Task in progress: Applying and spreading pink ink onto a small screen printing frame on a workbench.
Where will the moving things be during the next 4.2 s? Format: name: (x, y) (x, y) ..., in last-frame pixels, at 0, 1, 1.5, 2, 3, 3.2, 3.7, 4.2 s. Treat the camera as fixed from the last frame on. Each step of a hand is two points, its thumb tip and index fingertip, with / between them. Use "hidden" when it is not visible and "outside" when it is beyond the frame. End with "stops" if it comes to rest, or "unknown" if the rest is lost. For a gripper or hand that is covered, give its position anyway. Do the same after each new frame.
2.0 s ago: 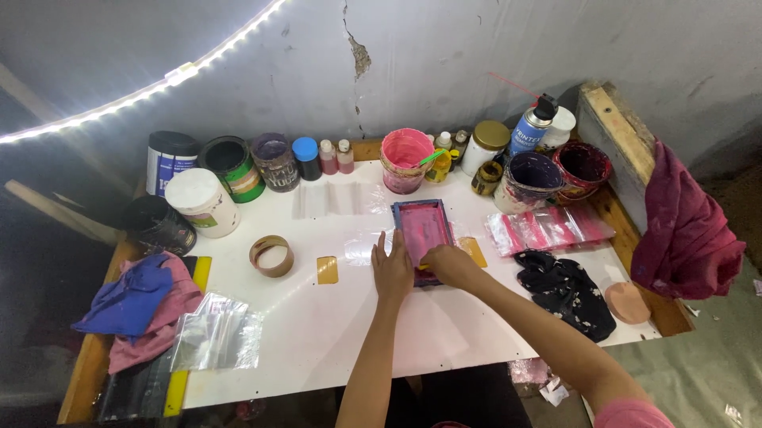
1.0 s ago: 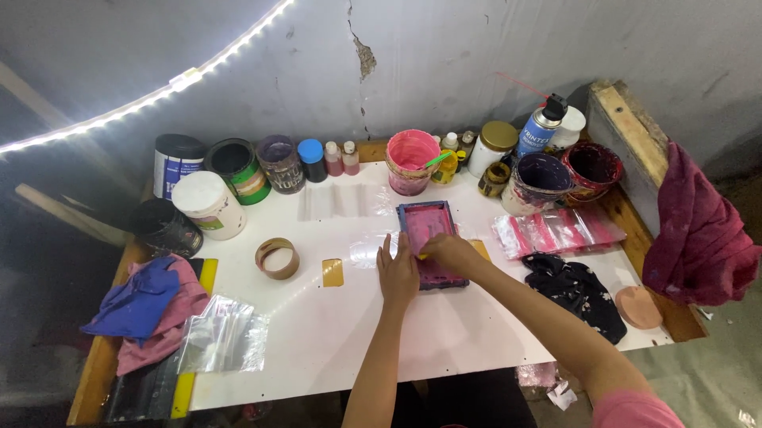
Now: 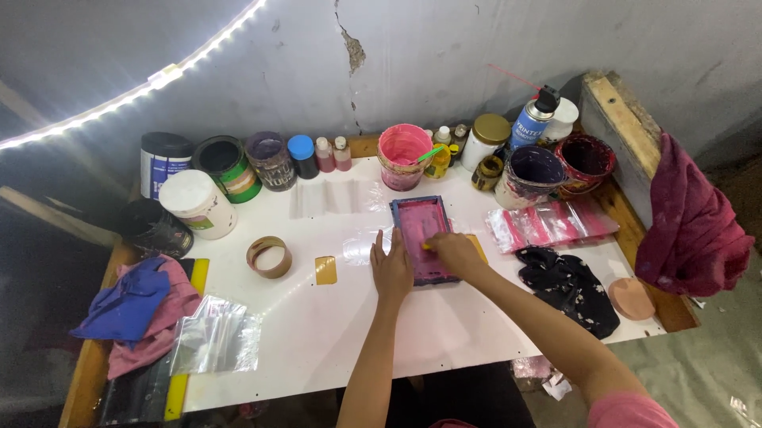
small yellow squeegee: (430, 245) (426, 225) (429, 220) (417, 209) (426, 268) (423, 236) (420, 230) (421, 221)
right hand: (436, 247)/(426, 247) (418, 228)/(430, 233) (428, 224)/(431, 227) (414, 215)/(414, 217) (431, 273)/(424, 269) (428, 238)/(422, 237) (421, 233)/(415, 231) (427, 221)/(419, 225)

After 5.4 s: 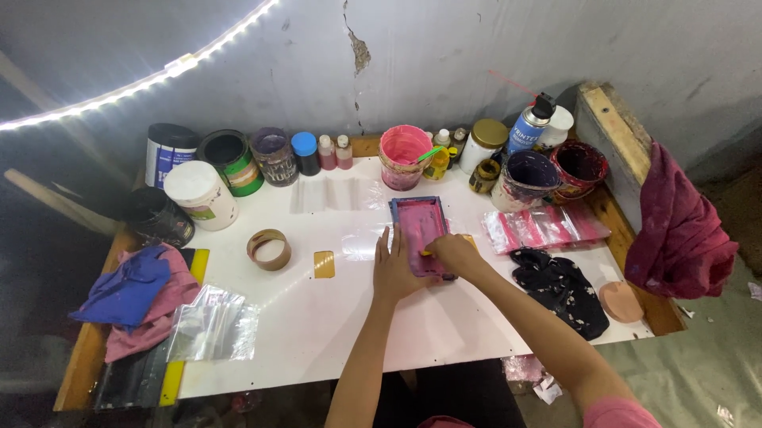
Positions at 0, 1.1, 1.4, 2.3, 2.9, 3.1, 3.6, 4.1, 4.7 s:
small yellow squeegee: (429, 252) (427, 220) (420, 223) (417, 215) (416, 206) (418, 218) (420, 251) (429, 207) (428, 239)
right hand: (436, 256)/(428, 256) (423, 223)/(433, 229) (411, 224)/(424, 229) (410, 215)/(420, 218) (417, 210)/(419, 209) (420, 220)/(414, 217) (423, 255)/(418, 253) (428, 209)/(421, 207) (432, 242)/(426, 240)

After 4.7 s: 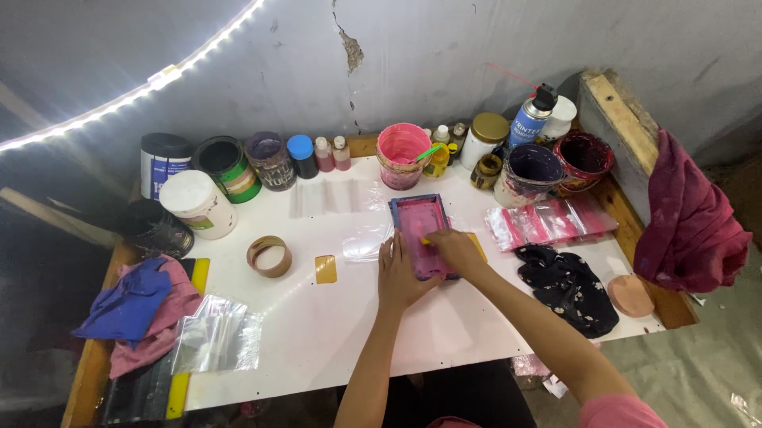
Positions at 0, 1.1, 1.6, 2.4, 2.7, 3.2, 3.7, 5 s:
small yellow squeegee: (429, 240) (425, 222) (423, 215) (419, 233) (422, 255) (423, 213) (429, 244) (421, 210)
right hand: (433, 244)/(427, 241) (415, 226)/(430, 228) (424, 222)/(428, 223) (420, 237)/(414, 232) (425, 264)/(420, 259) (423, 216)/(418, 216) (435, 247)/(427, 245) (419, 213)/(426, 216)

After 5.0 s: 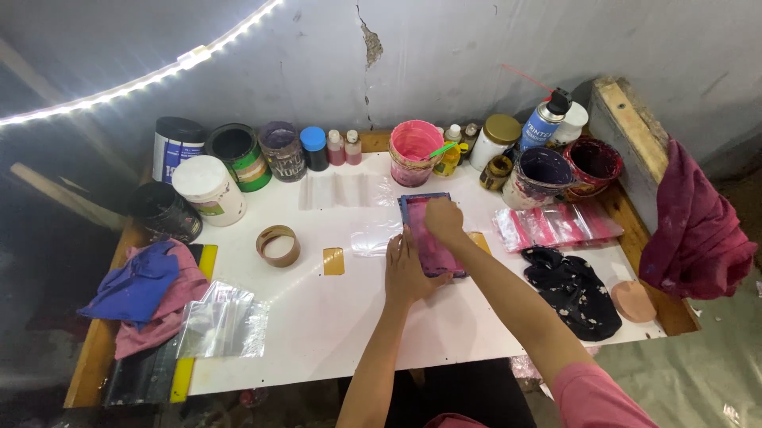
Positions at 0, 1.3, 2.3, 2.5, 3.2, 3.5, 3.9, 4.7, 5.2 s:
small yellow squeegee: (431, 208) (435, 261) (440, 250) (439, 250) (428, 223) (429, 209) (425, 209) (433, 255) (434, 204)
right hand: (429, 211)/(435, 214) (438, 264)/(433, 263) (445, 254)/(438, 250) (443, 257)/(437, 251) (429, 224)/(431, 227) (423, 212)/(436, 213) (426, 214)/(428, 212) (438, 263)/(431, 258) (435, 207)/(429, 206)

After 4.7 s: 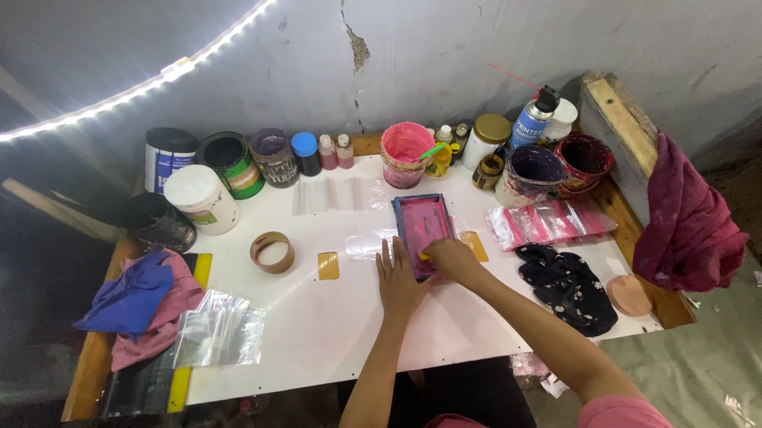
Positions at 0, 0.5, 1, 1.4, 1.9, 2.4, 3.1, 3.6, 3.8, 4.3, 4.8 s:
small yellow squeegee: (427, 256) (427, 205) (433, 248) (436, 229) (414, 218) (415, 207) (425, 253) (430, 270) stops
left hand: (445, 276)/(401, 239) (443, 275)/(407, 239) (442, 274)/(406, 240) (443, 274)/(406, 240) (443, 275)/(404, 241) (447, 273)/(405, 240) (444, 276)/(406, 241) (441, 283)/(406, 241) (449, 292)/(399, 239) (410, 254)/(403, 250) (412, 252)/(404, 248)
right hand: (433, 264)/(425, 259) (428, 208)/(422, 208) (439, 253)/(431, 251) (435, 237)/(437, 234) (413, 220)/(418, 222) (417, 209)/(419, 209) (429, 259)/(423, 257) (431, 277)/(429, 276) (441, 264)/(435, 251) (475, 242)/(477, 232) (469, 245)/(469, 237)

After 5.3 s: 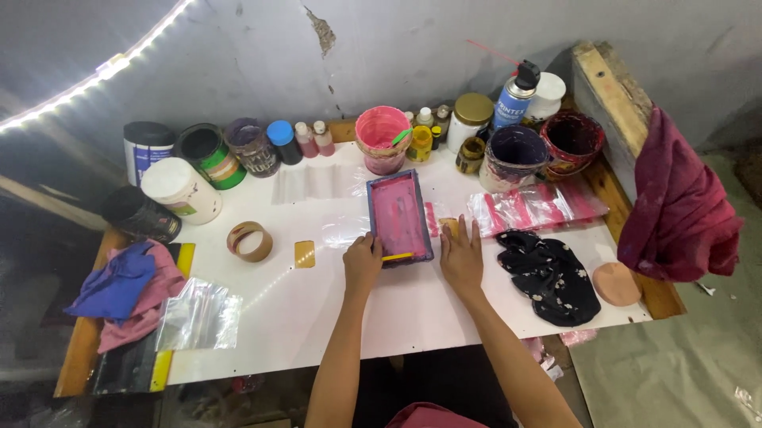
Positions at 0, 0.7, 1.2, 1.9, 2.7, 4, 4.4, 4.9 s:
small blue screen printing frame: (399, 218) (364, 229) (371, 230) (375, 238) (366, 227) stops
left hand: (378, 239)/(373, 235) (344, 251)/(339, 247) (350, 251)/(345, 247) (352, 254)/(348, 251) (344, 244)/(340, 244) (347, 239)/(337, 232) (386, 280)/(347, 224) (385, 275)/(349, 227)

